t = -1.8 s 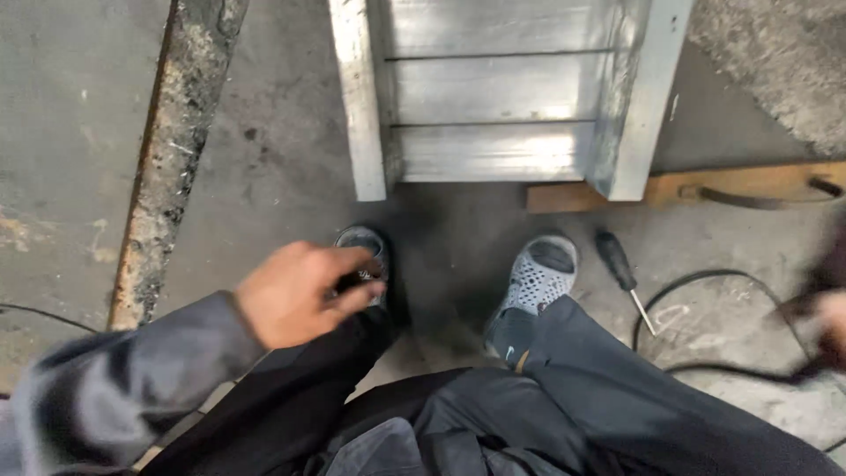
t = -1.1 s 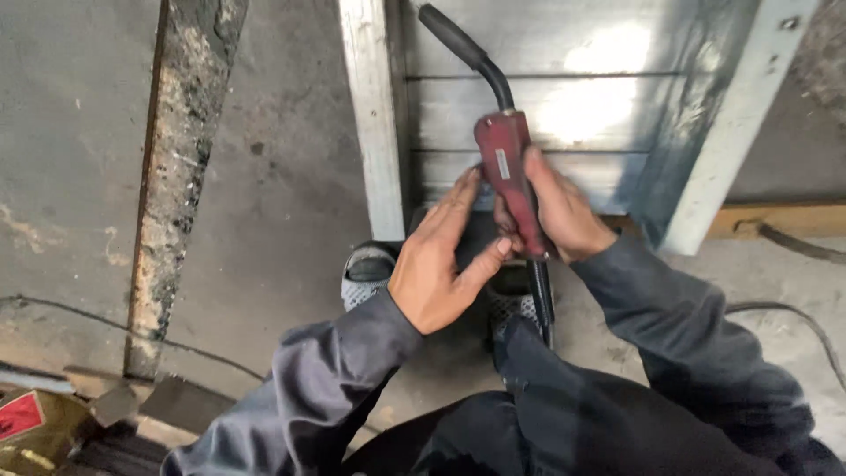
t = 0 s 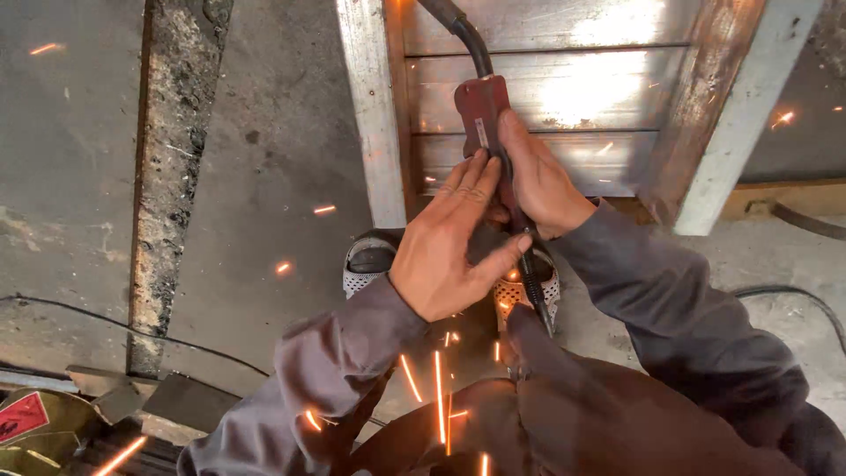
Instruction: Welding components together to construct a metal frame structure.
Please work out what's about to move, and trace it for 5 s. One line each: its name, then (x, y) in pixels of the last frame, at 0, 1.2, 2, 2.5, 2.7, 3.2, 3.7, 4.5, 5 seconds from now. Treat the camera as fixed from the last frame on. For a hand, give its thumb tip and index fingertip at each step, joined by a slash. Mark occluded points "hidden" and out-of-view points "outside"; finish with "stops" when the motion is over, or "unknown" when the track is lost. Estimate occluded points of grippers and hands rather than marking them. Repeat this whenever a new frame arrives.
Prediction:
red-handled welding torch: (489, 135) (494, 133) (492, 130) (493, 157) (493, 155) (494, 152) (494, 155) (496, 166) (497, 171)
left hand: (524, 245)/(491, 157) (498, 236)/(473, 149) (499, 247)/(476, 155) (497, 261)/(480, 176) (498, 258)/(479, 172) (499, 258)/(483, 169) (501, 262)/(480, 176) (496, 267)/(484, 183) (498, 271)/(482, 191)
right hand: (516, 119)/(480, 128) (522, 110)/(476, 142) (520, 112)/(480, 159) (518, 139)/(484, 186) (519, 136)/(483, 180) (518, 130)/(488, 187) (519, 137)/(484, 179) (518, 148)/(490, 200) (519, 152)/(487, 197)

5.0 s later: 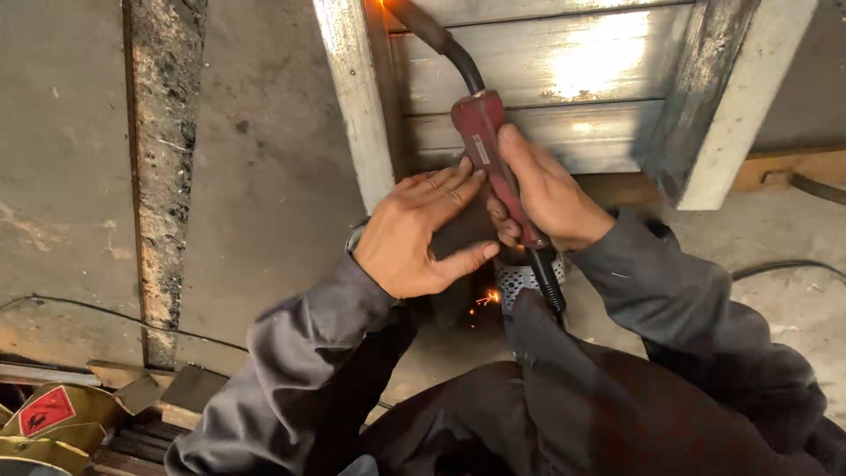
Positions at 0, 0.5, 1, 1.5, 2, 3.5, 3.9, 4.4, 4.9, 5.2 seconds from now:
red-handled welding torch: (488, 152) (492, 166) (495, 163) (495, 173) (496, 170) (498, 178) (498, 184) (499, 184) (502, 193) (501, 194)
left hand: (492, 257)/(473, 173) (490, 264)/(478, 185) (492, 262)/(483, 179) (493, 271)/(483, 193) (495, 273)/(486, 188) (502, 279)/(488, 202) (503, 286)/(492, 207) (505, 288)/(493, 205) (504, 291)/(492, 217) (505, 293)/(494, 216)
right hand: (510, 131)/(480, 180) (516, 141)/(487, 192) (513, 139)/(494, 198) (517, 149)/(489, 202) (516, 147)/(489, 196) (519, 157)/(485, 198) (521, 160)/(481, 198) (519, 163)/(490, 204) (520, 171)/(486, 210) (519, 170)/(489, 211)

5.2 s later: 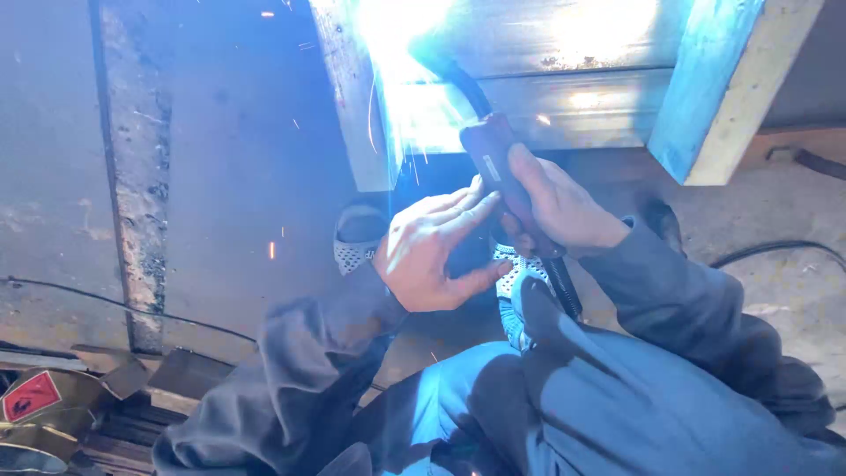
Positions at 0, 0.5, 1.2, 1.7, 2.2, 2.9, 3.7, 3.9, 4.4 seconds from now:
red-handled welding torch: (500, 169) (499, 171) (501, 181) (502, 193) (502, 194) (505, 200) stops
left hand: (503, 274)/(491, 192) (503, 274)/(491, 196) (506, 282)/(497, 204) (504, 287)/(495, 215) (507, 287)/(498, 216) (510, 293)/(499, 222) (511, 299)/(498, 227) (512, 301)/(499, 229) (516, 306)/(504, 228)
right hand: (519, 143)/(486, 189) (520, 153)/(479, 184) (519, 157)/(486, 198) (521, 173)/(483, 201) (519, 170)/(488, 209) (523, 179)/(491, 220) (522, 184)/(490, 219) (524, 185)/(491, 222) (519, 189)/(486, 209)

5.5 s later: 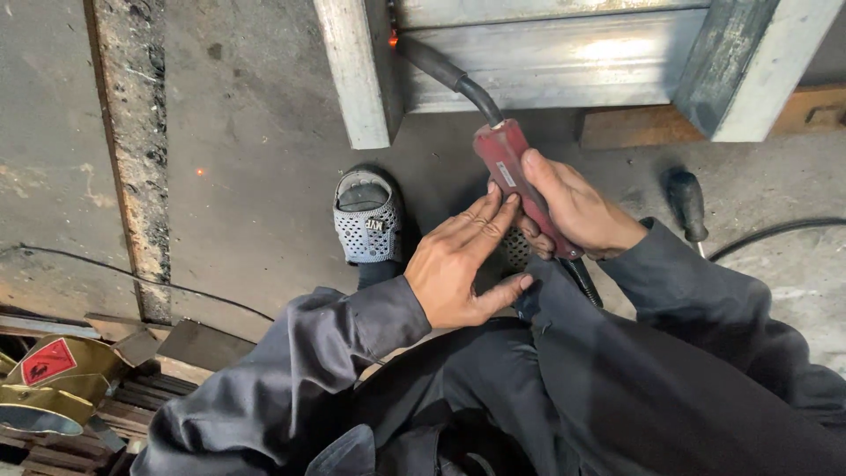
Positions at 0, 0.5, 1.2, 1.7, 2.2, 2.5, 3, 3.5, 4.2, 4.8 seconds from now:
red-handled welding torch: (514, 173) (511, 171) (565, 260) (492, 220) (484, 213) (486, 209) (484, 208) (492, 217) stops
left hand: (522, 283)/(508, 195) (520, 281)/(507, 194) (441, 344)/(469, 277) (451, 289)/(472, 229) (452, 280)/(469, 222) (455, 274)/(472, 217) (448, 268)/(466, 233) (342, 170)/(337, 132) (342, 150)/(346, 120) (350, 159)/(351, 126)
right hand: (535, 151)/(493, 191) (527, 149)/(496, 185) (562, 276)/(561, 231) (516, 202)/(487, 232) (502, 195)/(474, 226) (502, 191)/(478, 228) (500, 191)/(480, 216) (507, 201)/(476, 229) (506, 206)/(487, 235) (504, 210)/(486, 241)

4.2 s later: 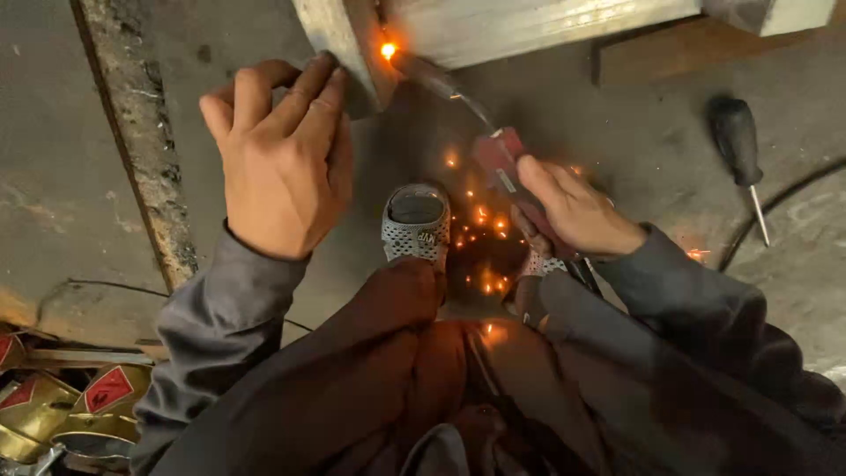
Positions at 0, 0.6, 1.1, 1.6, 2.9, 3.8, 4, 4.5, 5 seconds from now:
red-handled welding torch: (513, 178) (513, 183) (513, 185) (521, 190) (649, 135) outside outside outside outside
left hand: (332, 112)/(331, 75) (343, 122)/(338, 82) (336, 112)/(336, 79) (337, 128)/(332, 81) (364, 122)/(356, 101) (346, 133)/(342, 88) stops
right hand: (528, 162)/(511, 201) (526, 165)/(511, 208) (529, 169)/(500, 196) (537, 170)/(507, 208) (649, 144)/(631, 80) outside outside outside outside

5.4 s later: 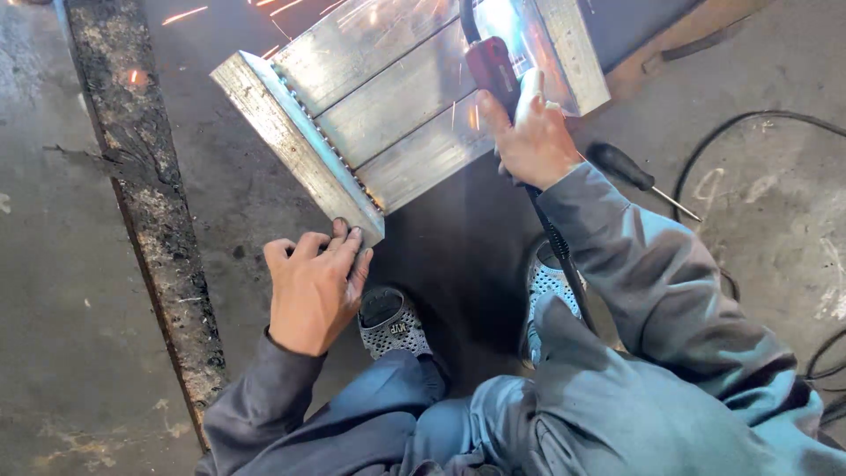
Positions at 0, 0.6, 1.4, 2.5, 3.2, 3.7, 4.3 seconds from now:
red-handled welding torch: (496, 82) (496, 86) (500, 92) (502, 102) (503, 111) (503, 113) (504, 118)
right hand: (478, 93)/(521, 89) (483, 99)/(512, 101) (484, 103)/(519, 96) (485, 116)/(517, 116) (489, 125)/(517, 129) (488, 125)/(519, 124) (491, 132)/(517, 135)

